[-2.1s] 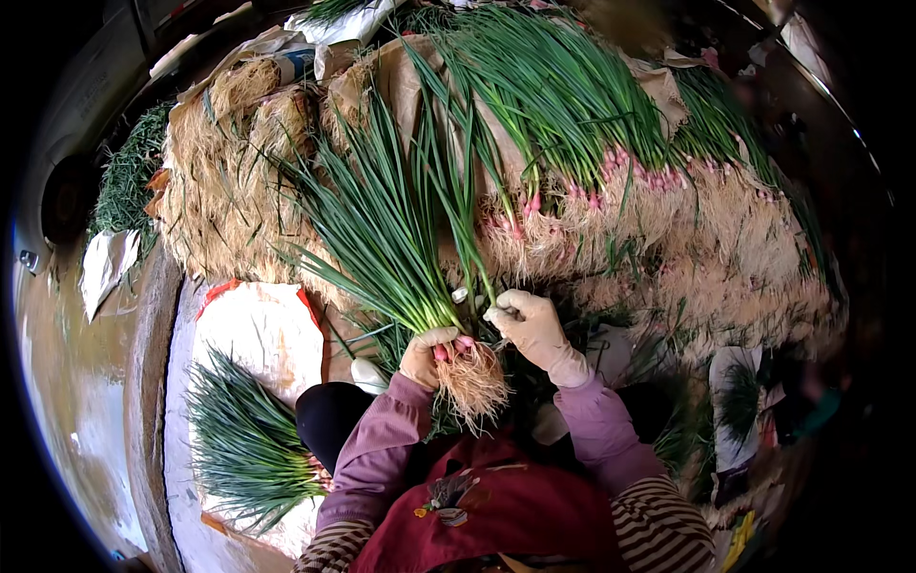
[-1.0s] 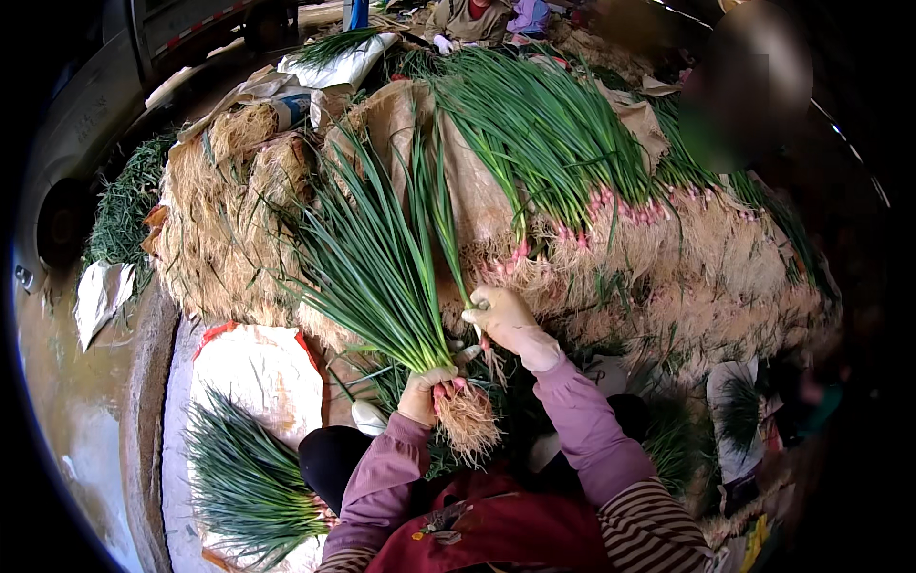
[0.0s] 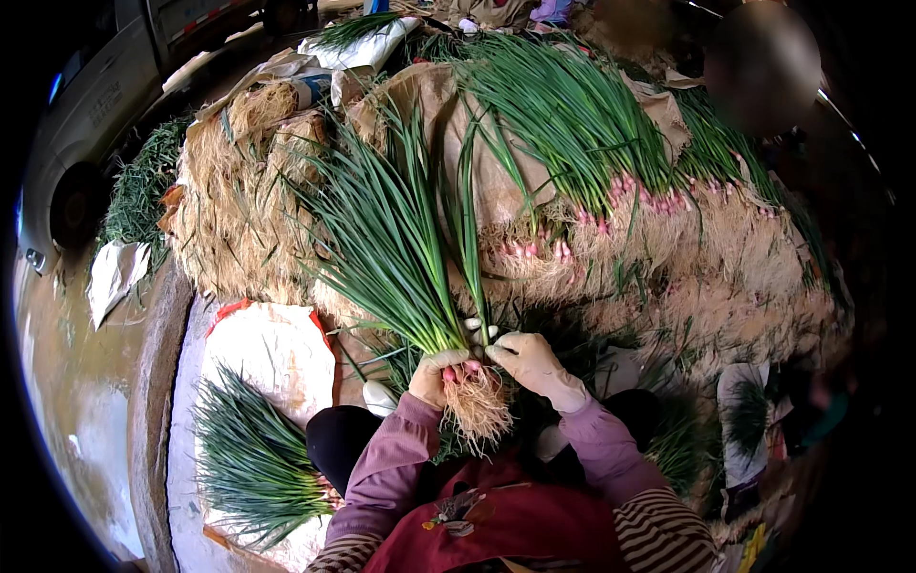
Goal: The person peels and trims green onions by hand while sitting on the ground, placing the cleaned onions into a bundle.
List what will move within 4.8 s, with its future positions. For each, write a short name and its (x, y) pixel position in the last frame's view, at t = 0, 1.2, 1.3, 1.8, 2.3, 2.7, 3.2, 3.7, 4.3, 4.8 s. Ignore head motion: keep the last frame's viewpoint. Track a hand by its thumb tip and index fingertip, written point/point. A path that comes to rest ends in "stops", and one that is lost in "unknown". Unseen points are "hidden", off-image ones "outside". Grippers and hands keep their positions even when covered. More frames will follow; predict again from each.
bunch of green onions: (406, 286) (401, 277) (401, 275) (409, 278) (401, 279) (409, 283) (405, 285) (417, 279) (418, 278) (427, 279)
thin green onion: hidden (509, 163) (510, 158) (518, 172) (526, 187) (497, 240) (463, 255) (474, 256) (505, 243) hidden
left hand: (462, 353)/(469, 347) (465, 354)/(469, 326) (456, 356)/(463, 331) (460, 361)/(465, 339) (452, 353)/(460, 329) (464, 353)/(470, 358) (455, 358)/(469, 354) (460, 359)/(459, 364) (470, 360)/(478, 346) (471, 375)/(476, 355)
right hand: (490, 346)/(497, 345) (529, 212)/(529, 217) (522, 209)/(522, 213) (503, 304)/(512, 303) (536, 254)/(545, 254) (494, 311)/(498, 320) (497, 285)/(511, 285) (478, 333)/(486, 332) (531, 311)/(523, 309) (679, 383)/(687, 381)

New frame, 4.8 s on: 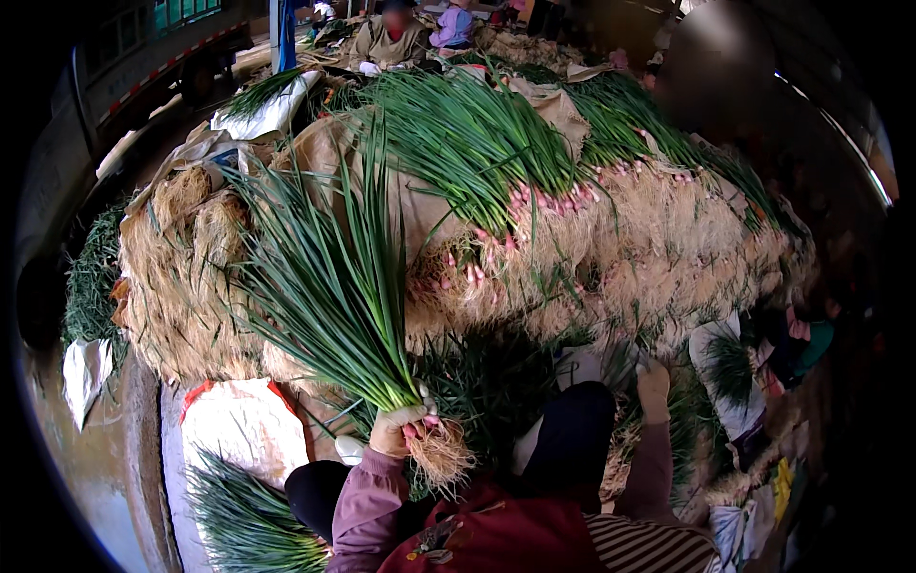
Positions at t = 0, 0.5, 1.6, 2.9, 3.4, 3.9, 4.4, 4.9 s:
bunch of green onions: (358, 329) (352, 323) (358, 323) (371, 332) (386, 332) (377, 317) stops
green onion with pink bulb: hidden (462, 190) (488, 176) (412, 291) (436, 304) (443, 288) (700, 84) hidden
left hand: (420, 410)/(421, 390) (411, 402)/(421, 373) (416, 395)/(423, 374) (414, 397)/(426, 400) (428, 396)/(437, 401) (430, 376)/(436, 380) (427, 390)/(434, 374) (434, 391)/(438, 366)
right hand: (641, 365)/(649, 361) (480, 276)/(492, 268) (515, 207)/(523, 204) (471, 363)/(485, 358) (471, 382)/(468, 364) (542, 349)/(539, 331) (735, 165)/(739, 153) (584, 191)/(585, 186)

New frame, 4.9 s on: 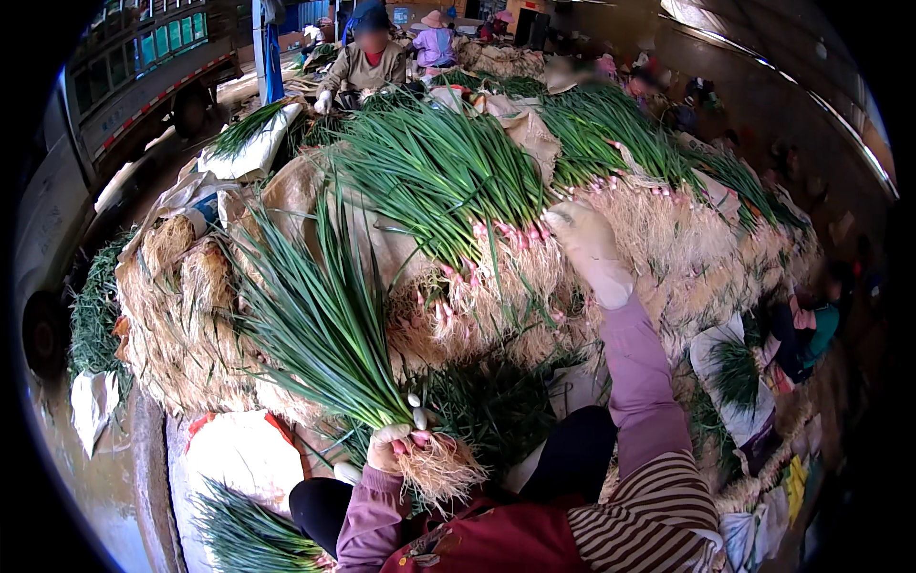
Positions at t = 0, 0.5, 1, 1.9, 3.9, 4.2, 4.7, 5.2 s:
bunch of green onions: (343, 358) (361, 352) (361, 365) (351, 368) (354, 367) (356, 360) stops
green onion with pink bulb: hidden (425, 306) (402, 331) (397, 329) hidden hidden hidden hidden
left hand: (407, 429)/(412, 404) (416, 421)/(424, 402) (412, 424)/(415, 422) (414, 422)/(422, 400) (410, 423)/(425, 408) (415, 419)/(431, 398) (419, 421)/(423, 429) (412, 421)/(428, 399)
right hand: (552, 217)/(554, 211) (454, 402)/(454, 395) (423, 386)/(429, 392) (441, 363)/(445, 366) (451, 359)/(459, 355) (467, 265)/(477, 259) (437, 397)/(439, 391) (471, 238)/(476, 236)

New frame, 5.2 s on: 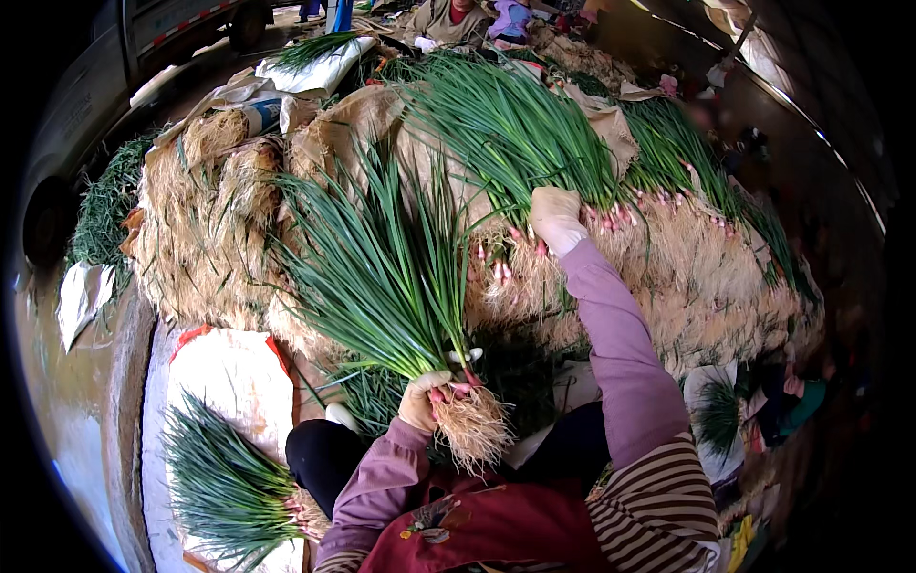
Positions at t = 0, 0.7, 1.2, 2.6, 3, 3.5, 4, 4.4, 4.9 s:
bunch of green onions: (398, 304) (386, 310) (397, 314) (380, 320) (384, 316) (389, 307) (362, 312) (385, 312) (391, 313)
single green onion: hidden hidden hidden hidden hidden hidden (515, 199) (460, 285) (439, 294)
left hand: (438, 377)/(457, 358) (444, 375)/(459, 367) (450, 377)/(457, 377) (424, 389)/(445, 373) (428, 388)/(449, 370) (446, 381)/(457, 382) (420, 390)/(428, 371) (437, 383)/(451, 352) (440, 383)/(454, 373)
right hand: (533, 210)/(537, 211) (468, 323)/(476, 322) (437, 360)/(444, 355) (656, 425)/(662, 423) (478, 366)/(464, 332) (459, 363)/(461, 364) (519, 296)/(529, 281) (481, 373)/(491, 370) (453, 348)/(456, 350)

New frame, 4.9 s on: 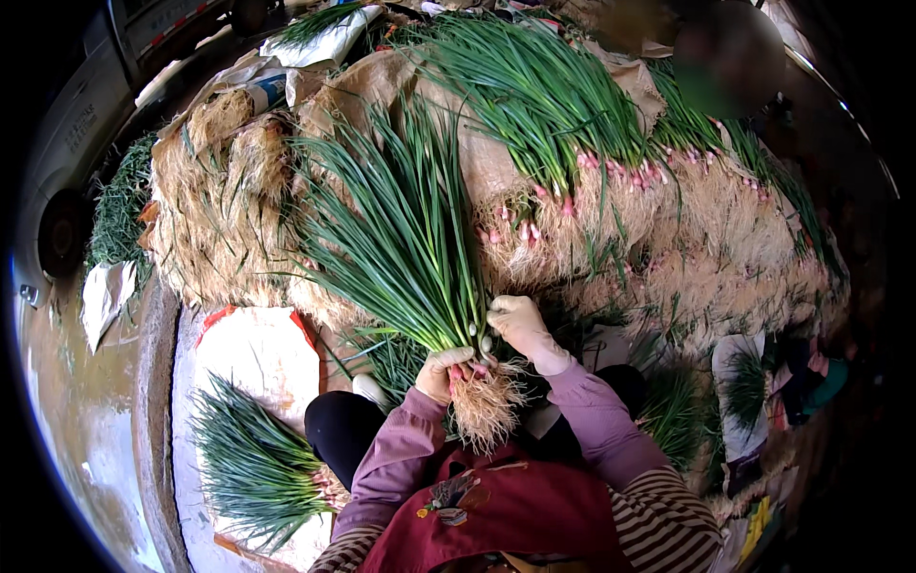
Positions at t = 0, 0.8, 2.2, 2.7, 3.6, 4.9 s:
right hand: (481, 313)/(485, 316) (495, 310)/(492, 313) (486, 313)/(491, 312) (489, 339)/(500, 336) (484, 325)/(487, 330) (504, 336)/(512, 339)

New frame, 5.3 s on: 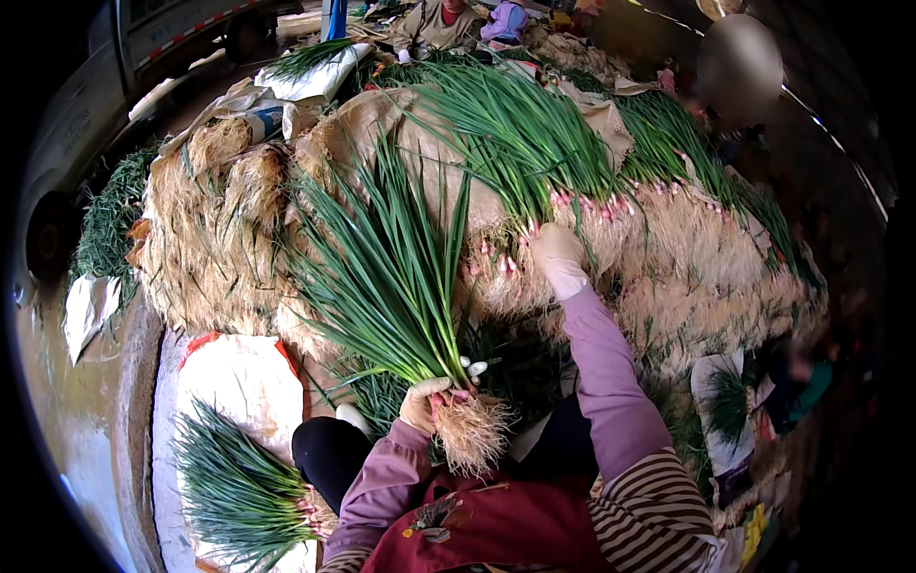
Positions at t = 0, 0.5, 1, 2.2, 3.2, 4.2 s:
bunch of green onions: (402, 309) (411, 317) (402, 316) (384, 317) (399, 315) (395, 319)
green onion with pink bulb: (518, 179) (470, 282) (459, 281) hidden hidden hidden
thin green onion: hidden hidden hidden (461, 282) (451, 290) (465, 322)
left hand: (444, 382)/(467, 361) (447, 379)/(463, 384) (434, 385)/(451, 390) (433, 380)/(452, 352) (440, 383)/(463, 383) (439, 376)/(454, 367)
right hand: (536, 244)/(540, 242) (478, 343)/(480, 352) (496, 313)/(499, 317) (482, 359)/(490, 355) (465, 349)/(464, 347) (527, 393)/(526, 385)

